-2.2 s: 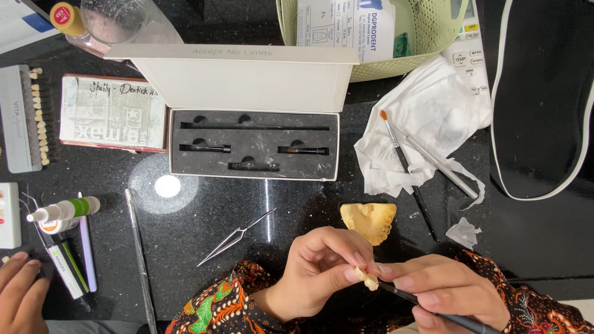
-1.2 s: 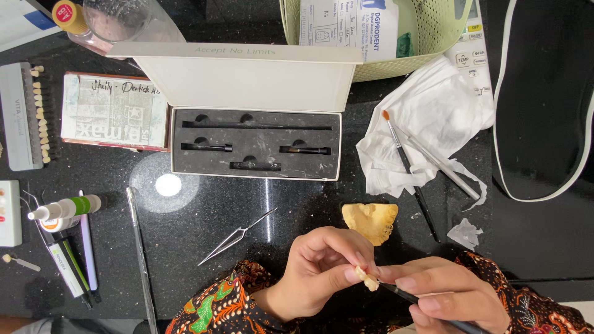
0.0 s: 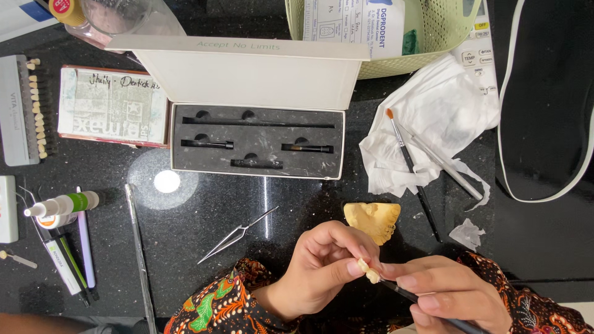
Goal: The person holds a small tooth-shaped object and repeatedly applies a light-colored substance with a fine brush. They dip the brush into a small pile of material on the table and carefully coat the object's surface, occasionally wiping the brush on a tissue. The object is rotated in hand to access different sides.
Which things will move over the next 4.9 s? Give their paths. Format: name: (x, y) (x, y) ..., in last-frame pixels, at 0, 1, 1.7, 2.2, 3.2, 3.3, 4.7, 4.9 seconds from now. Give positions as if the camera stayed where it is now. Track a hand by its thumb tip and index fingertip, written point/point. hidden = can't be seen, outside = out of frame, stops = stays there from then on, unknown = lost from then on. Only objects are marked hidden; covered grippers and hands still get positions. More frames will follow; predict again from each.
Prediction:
small ivory dental bridge: (368, 271) (365, 269) (361, 260) (362, 263) hidden hidden (361, 264) (363, 265)
left hand: (359, 266)/(358, 256) (356, 263)/(357, 255) (354, 252)/(355, 250) (355, 254)/(356, 252) unknown
right hand: (417, 303)/(428, 296) (417, 305)/(428, 297) (405, 297)/(416, 293) stops

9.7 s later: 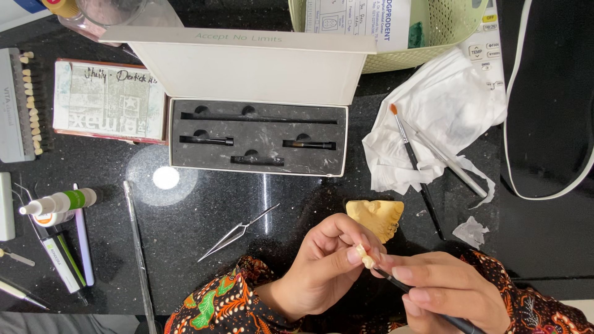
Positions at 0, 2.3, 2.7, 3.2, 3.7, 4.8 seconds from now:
small ivory dental bridge: (365, 257) (271, 259) (314, 212) (351, 277) (358, 231) (355, 220)
fine brush with dark blue-gray handle: (429, 302) outside (583, 233) outside (498, 264) outside
small torn strip of white tissue: hidden (228, 297) (371, 205) stops
left hand: (358, 248)/(359, 245) (271, 275)/(272, 255) (304, 219)/(302, 209) (341, 272)/(341, 270) (346, 231)/(346, 226) (340, 224)/(340, 219)
right hand: (413, 293)/(424, 287) outside (536, 196)/(579, 208) (525, 270)/(485, 221) (445, 261)/(443, 244) (388, 294)/(385, 293)

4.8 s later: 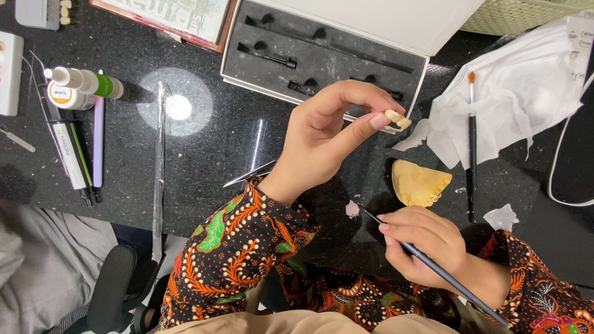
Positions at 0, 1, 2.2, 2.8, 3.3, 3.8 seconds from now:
small ivory dental bridge: (398, 119) (402, 140) (437, 207) (436, 209) stops
fine brush with dark blue-gray handle: (436, 268) (498, 242) (509, 256) (540, 247) (501, 259) (492, 261)
left hand: (381, 122)/(381, 117) (387, 138)/(393, 131) (424, 204)/(425, 199) stops
right hand: (388, 231)/(388, 225) (445, 228)/(448, 212) (479, 247)/(495, 234) (500, 246)/(497, 219) (467, 248)/(493, 235) (458, 256)/(479, 238)

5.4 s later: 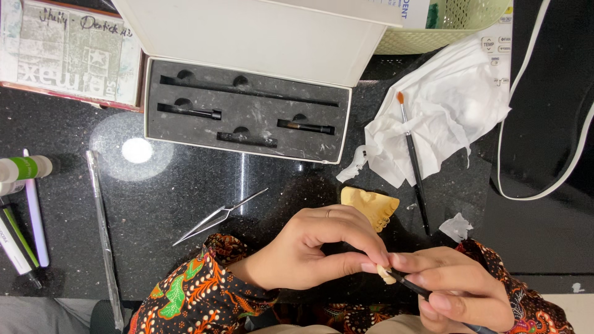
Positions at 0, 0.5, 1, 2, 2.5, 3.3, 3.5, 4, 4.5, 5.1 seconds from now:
small ivory dental bridge: hidden (384, 273) (372, 249) (380, 256) (382, 259) (336, 194) (352, 204) (371, 232) (379, 243) (379, 250)
fine brush with dark blue-gray handle: (445, 304) (452, 303) (497, 249) (441, 316) (404, 300) (444, 200) (419, 167) (454, 251) (454, 267) (445, 280)
small torn strip of white tissue: (353, 166) (353, 166) (353, 166) (353, 166) (353, 166) (353, 166) (353, 166) (366, 201) (376, 209) (385, 216)
right hand: (420, 298)/(437, 290) (426, 293)/(442, 286) (469, 255)/(460, 235) (424, 306)/(458, 304) (405, 291)/(409, 274) (416, 163)/(417, 147) (387, 147)/(393, 122) (397, 211)/(407, 207) (403, 248)/(397, 232) (396, 260)/(386, 251)

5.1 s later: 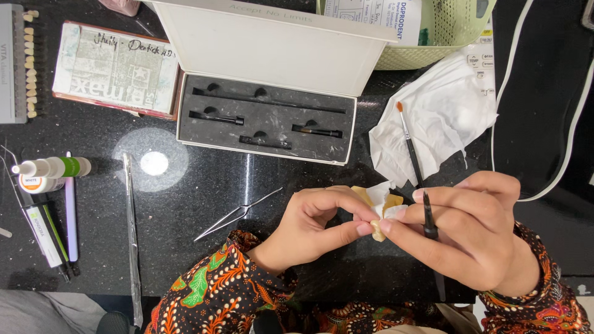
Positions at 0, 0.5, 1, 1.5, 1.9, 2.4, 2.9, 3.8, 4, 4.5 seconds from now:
small ivory dental bridge: (377, 230) (376, 229) (379, 267) (379, 273) (380, 273) (379, 272) (367, 240) (370, 255) (354, 224) (342, 211)
fine brush with dark blue-gray handle: (433, 246) (477, 172) (490, 198) (487, 219) (485, 222) (485, 221) (506, 204) (514, 238) (523, 165) (509, 134)
small torn strip of white tissue: (381, 198) (356, 173) stops
left hand: (367, 229)/(373, 220) (363, 228)/(370, 220) (369, 259)/(372, 255) (368, 267)/(373, 262) (369, 267)/(372, 261) (369, 266)/(372, 263) (358, 237)/(363, 235) (359, 246)/(361, 245) (347, 218)/(351, 216) (337, 205)/(340, 202)
right hand: (391, 234)/(382, 223) (444, 153)/(447, 131) (457, 242)/(429, 241) (435, 250)/(418, 251) (433, 250)/(417, 250) (439, 247)/(418, 250) (486, 213)/(478, 205) (484, 230)/(481, 217) (487, 153)/(488, 150) (458, 127)/(455, 119)

